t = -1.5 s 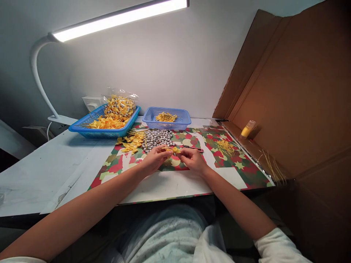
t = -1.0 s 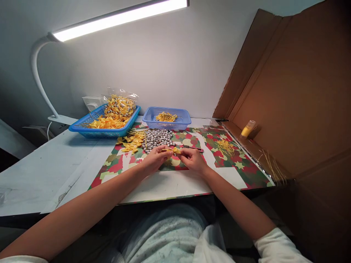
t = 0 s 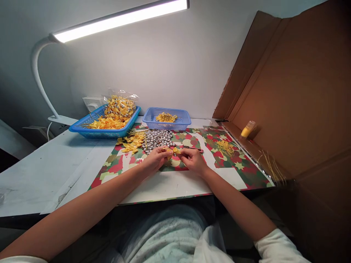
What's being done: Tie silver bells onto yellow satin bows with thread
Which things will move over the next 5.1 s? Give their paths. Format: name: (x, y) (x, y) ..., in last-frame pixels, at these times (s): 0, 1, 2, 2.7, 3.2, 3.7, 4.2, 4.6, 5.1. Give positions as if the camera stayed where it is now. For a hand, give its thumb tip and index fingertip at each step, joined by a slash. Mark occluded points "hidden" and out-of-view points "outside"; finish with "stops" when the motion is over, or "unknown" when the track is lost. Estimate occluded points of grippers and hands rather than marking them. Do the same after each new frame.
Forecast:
yellow thread with needle: hidden hidden (178, 147) (225, 124) (227, 120) (223, 122) (182, 155) stops
right hand: (179, 156)/(179, 161) (175, 154)/(175, 156) (184, 145)/(181, 148) (286, 79)/(273, 91) (298, 59)/(283, 74) (258, 79)/(252, 87) (185, 154)/(189, 153) (178, 154)/(178, 160) (179, 154)/(177, 158)

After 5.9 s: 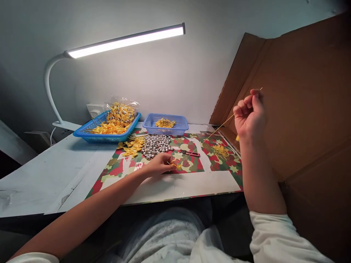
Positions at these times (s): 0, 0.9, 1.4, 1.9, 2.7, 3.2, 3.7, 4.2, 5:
yellow satin bow with silver bell: (176, 164) (176, 156) (177, 159) stops
yellow thread with needle: (217, 130) (183, 152) (178, 162) stops
left hand: (178, 168)/(172, 168) (176, 160)/(172, 158) (177, 161)/(173, 160) (176, 161)/(171, 160) (177, 163)/(169, 161) (178, 162)/(171, 159) (178, 159)/(173, 162) (179, 161)/(174, 161) (177, 161)/(173, 161)
right hand: (254, 92)/(248, 95) (188, 155)/(185, 153) (181, 165)/(181, 169) stops

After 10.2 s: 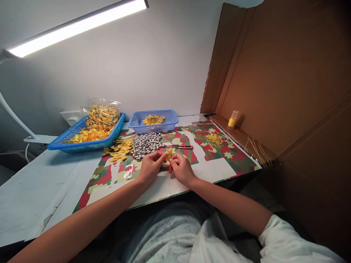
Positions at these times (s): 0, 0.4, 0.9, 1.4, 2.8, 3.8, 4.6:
yellow satin bow with silver bell: (169, 154) (171, 154) (172, 154) (171, 155) (159, 149) (163, 152) (160, 150)
yellow thread with needle: (168, 159) hidden hidden hidden (162, 147) (178, 137) (194, 120)
left hand: (170, 154)/(168, 159) (172, 157)/(169, 161) (169, 157)/(169, 160) (171, 159)/(169, 158) (161, 150)/(161, 151) (161, 152)/(159, 156) (157, 153)/(160, 151)
right hand: (170, 159)/(171, 163) (170, 158)/(172, 162) (169, 156)/(169, 159) (169, 159)/(169, 161) (161, 149)/(161, 149) (191, 114)/(193, 118) (212, 85)/(211, 91)

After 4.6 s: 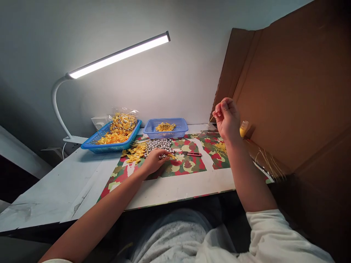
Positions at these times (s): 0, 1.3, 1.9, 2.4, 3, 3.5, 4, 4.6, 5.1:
yellow satin bow with silver bell: (171, 156) (165, 163) (172, 157) (166, 163) (173, 156) (176, 157) stops
yellow thread with needle: (203, 129) (174, 139) (171, 145) (173, 146) (175, 144) (178, 144) (184, 144) (185, 142) (185, 137)
left hand: (168, 157)/(170, 156) (170, 138)/(172, 144) (171, 143)/(173, 144) (173, 144)/(175, 148) (169, 145)/(168, 147) (172, 151)/(169, 154) (174, 156)/(171, 158) (175, 152)/(175, 149) (188, 131)/(185, 138)
right hand: (221, 99)/(219, 104) (178, 133)/(178, 134) (170, 145)/(167, 143) (176, 145)/(178, 146) (179, 143)/(181, 144) (185, 138)/(185, 139) (195, 130)/(197, 134) (196, 128)/(199, 132) (189, 132)/(189, 131)

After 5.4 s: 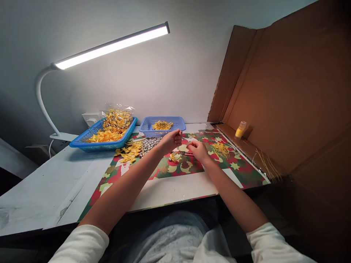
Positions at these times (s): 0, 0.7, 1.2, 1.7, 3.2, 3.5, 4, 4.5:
yellow thread with needle: (182, 142) (177, 147) (176, 149) (172, 146) (165, 141) (167, 147) (171, 154) (172, 156)
left hand: (182, 127)/(179, 135) (175, 129)/(174, 136) (173, 132)/(173, 136) (168, 129)/(169, 134) (158, 121)/(156, 127) (162, 141)/(157, 144) (176, 160)/(171, 160) (169, 160)/(172, 160)
right hand: (187, 147)/(187, 150) (176, 155)/(176, 153) (173, 153)/(175, 153) (176, 154)/(178, 155) (172, 155)/(173, 156) stops

